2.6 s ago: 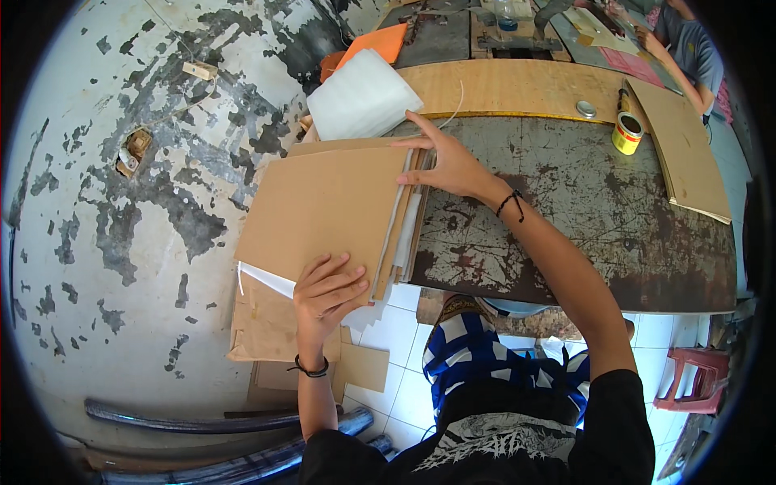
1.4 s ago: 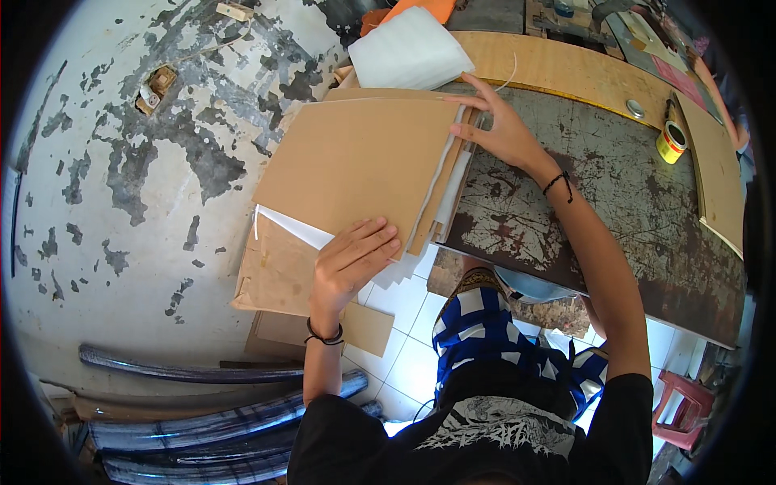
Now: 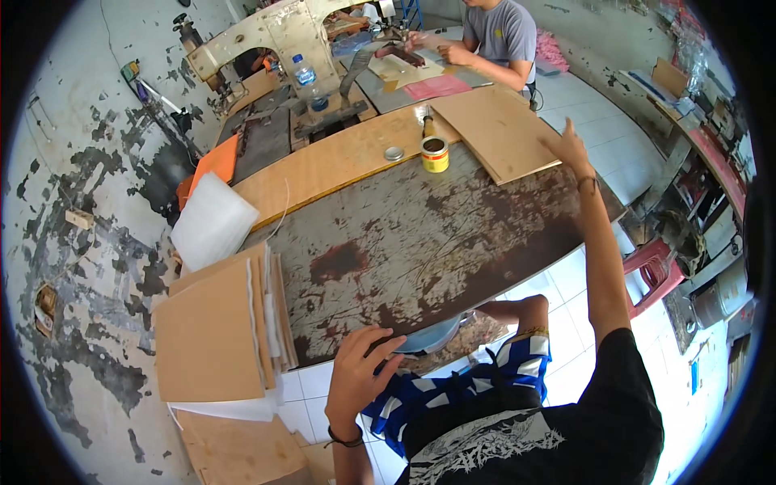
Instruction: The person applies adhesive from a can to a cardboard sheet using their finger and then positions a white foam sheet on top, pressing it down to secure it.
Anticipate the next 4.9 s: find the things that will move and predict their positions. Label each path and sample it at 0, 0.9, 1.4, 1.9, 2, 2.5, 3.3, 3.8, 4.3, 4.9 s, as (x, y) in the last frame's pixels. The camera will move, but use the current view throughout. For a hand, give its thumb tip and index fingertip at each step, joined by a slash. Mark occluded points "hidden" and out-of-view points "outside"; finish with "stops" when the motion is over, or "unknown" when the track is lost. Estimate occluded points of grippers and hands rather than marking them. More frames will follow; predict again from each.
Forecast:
brown cardboard sheet with glue spots: (500, 130) (497, 76) (414, 255) (406, 271) stops
left hand: (400, 356)/(400, 341) (421, 307)/(422, 291) (378, 348)/(366, 337) (377, 349)/(365, 346) (383, 348)/(367, 345) (392, 346)/(364, 340) (378, 345)/(354, 341) (378, 344)/(354, 340) (401, 344)/(358, 341) (404, 345)/(361, 341)
right hand: (538, 134)/(565, 114) (594, 71)/(611, 62) (479, 170)/(479, 141) (433, 146)/(411, 183) (407, 148)/(399, 191) (335, 220)/(366, 241) (422, 247)/(411, 244) (430, 279)/(400, 251) (398, 339)/(388, 286) (419, 329)/(406, 300)

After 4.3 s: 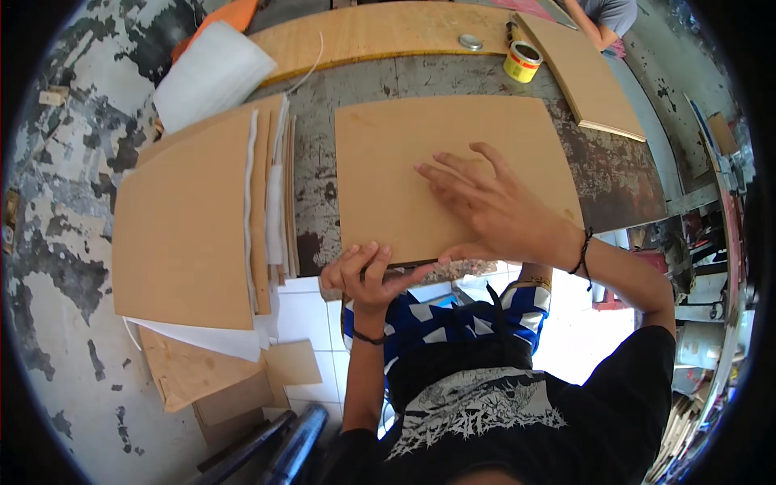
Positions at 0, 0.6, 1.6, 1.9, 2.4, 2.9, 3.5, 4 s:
left hand: (434, 265)/(387, 251) (440, 268)/(390, 251) (480, 261)/(474, 253) (361, 235)/(373, 222) (455, 249)/(448, 222) (440, 225)/(435, 222) (340, 206)/(366, 192) (394, 220)/(391, 212)
right hand: (445, 261)/(445, 189) (479, 256)/(468, 214) (565, 208)/(479, 268) (548, 202)/(481, 230) (537, 193)/(465, 239) (513, 215)/(446, 229) (546, 199)/(487, 216) (323, 69)/(325, 62)

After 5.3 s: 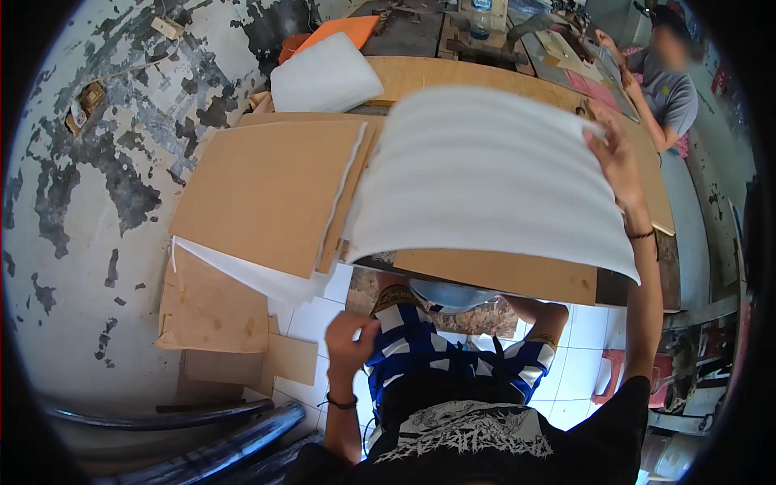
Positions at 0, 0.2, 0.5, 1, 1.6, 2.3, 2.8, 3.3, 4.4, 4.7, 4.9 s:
white foam sheet: (491, 176) (501, 207) (505, 217) (504, 226) (508, 228) (502, 224) (510, 224) stops
left hand: (374, 320)/(370, 319) (339, 336)/(333, 335) (462, 260)/(459, 223) (478, 219)/(468, 167) (472, 222)/(465, 165) (470, 211)/(469, 166) (470, 202)/(471, 164) (468, 197)/(471, 165) (477, 210)/(472, 164) (475, 215)/(468, 165) (473, 216)/(468, 167)
right hand: (585, 130)/(588, 105) (583, 166)/(588, 141) (580, 180)/(586, 150) (584, 191)/(589, 163) (581, 192)/(594, 161) (532, 221)/(531, 180) (481, 261)/(478, 208) (447, 306)/(420, 272) (478, 286)/(459, 259) (531, 274)/(527, 239) (529, 274)/(526, 236)

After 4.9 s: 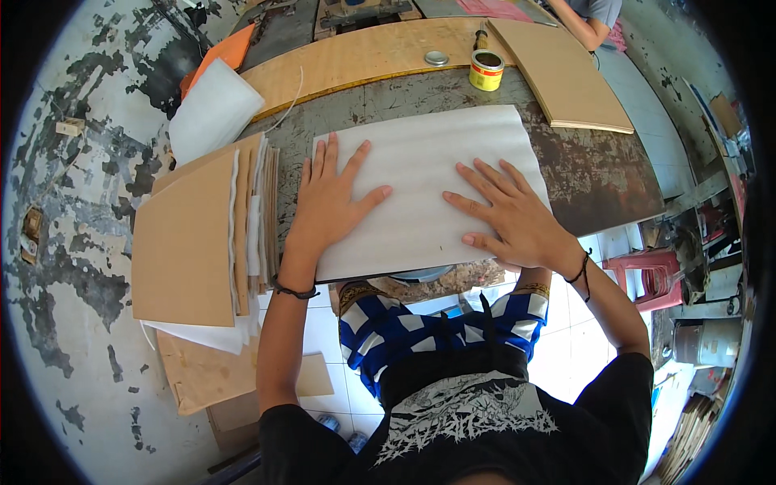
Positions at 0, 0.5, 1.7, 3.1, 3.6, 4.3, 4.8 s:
left hand: (387, 193)/(364, 144) (430, 222)/(430, 196) (488, 116)/(489, 109) (466, 89)/(467, 83) (440, 69)/(440, 71) (465, 82)/(464, 75) (459, 76)/(457, 72)
right hand: (465, 236)/(450, 195) (461, 237)/(447, 191) (495, 61)/(451, 94) (506, 66)/(472, 89) (504, 67)/(468, 88) (504, 67)/(466, 85) (503, 67)/(463, 84)

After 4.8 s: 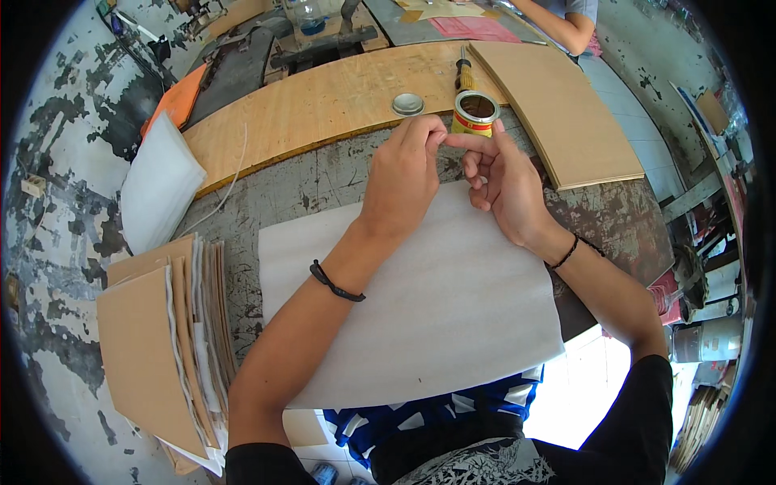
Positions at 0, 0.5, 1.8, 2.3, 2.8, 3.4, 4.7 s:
left hand: (439, 135)/(437, 129) (432, 135)/(435, 145) (441, 141)/(446, 142) (422, 127)/(429, 144) (439, 131)/(448, 140) (446, 145)/(451, 140) (441, 138)/(447, 132)

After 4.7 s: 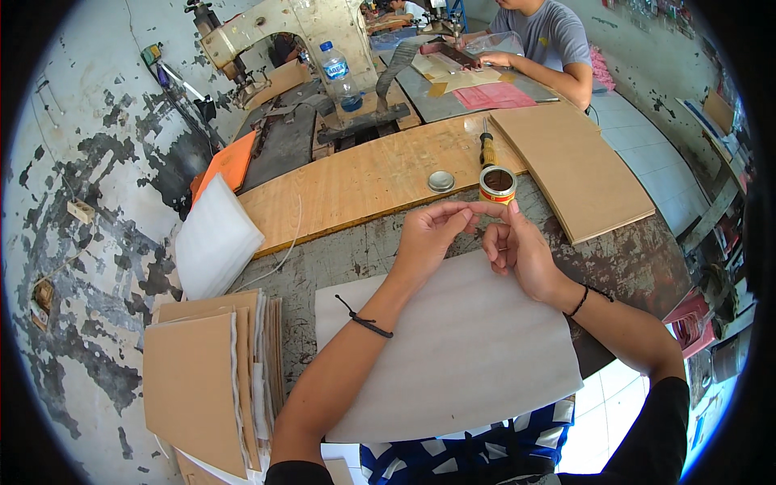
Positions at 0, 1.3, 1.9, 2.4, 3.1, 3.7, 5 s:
left hand: (468, 211)/(473, 205) (452, 215)/(456, 225) (479, 215)/(489, 217) (477, 212)/(482, 214) (476, 209)/(487, 205) (472, 207)/(479, 205) (489, 203)/(496, 201)
right hand: (514, 195)/(468, 210) (480, 229)/(471, 235) (482, 223)/(474, 223) (488, 224)/(476, 212) (491, 220)/(474, 202) (488, 220)/(472, 201) (511, 200)/(494, 191)

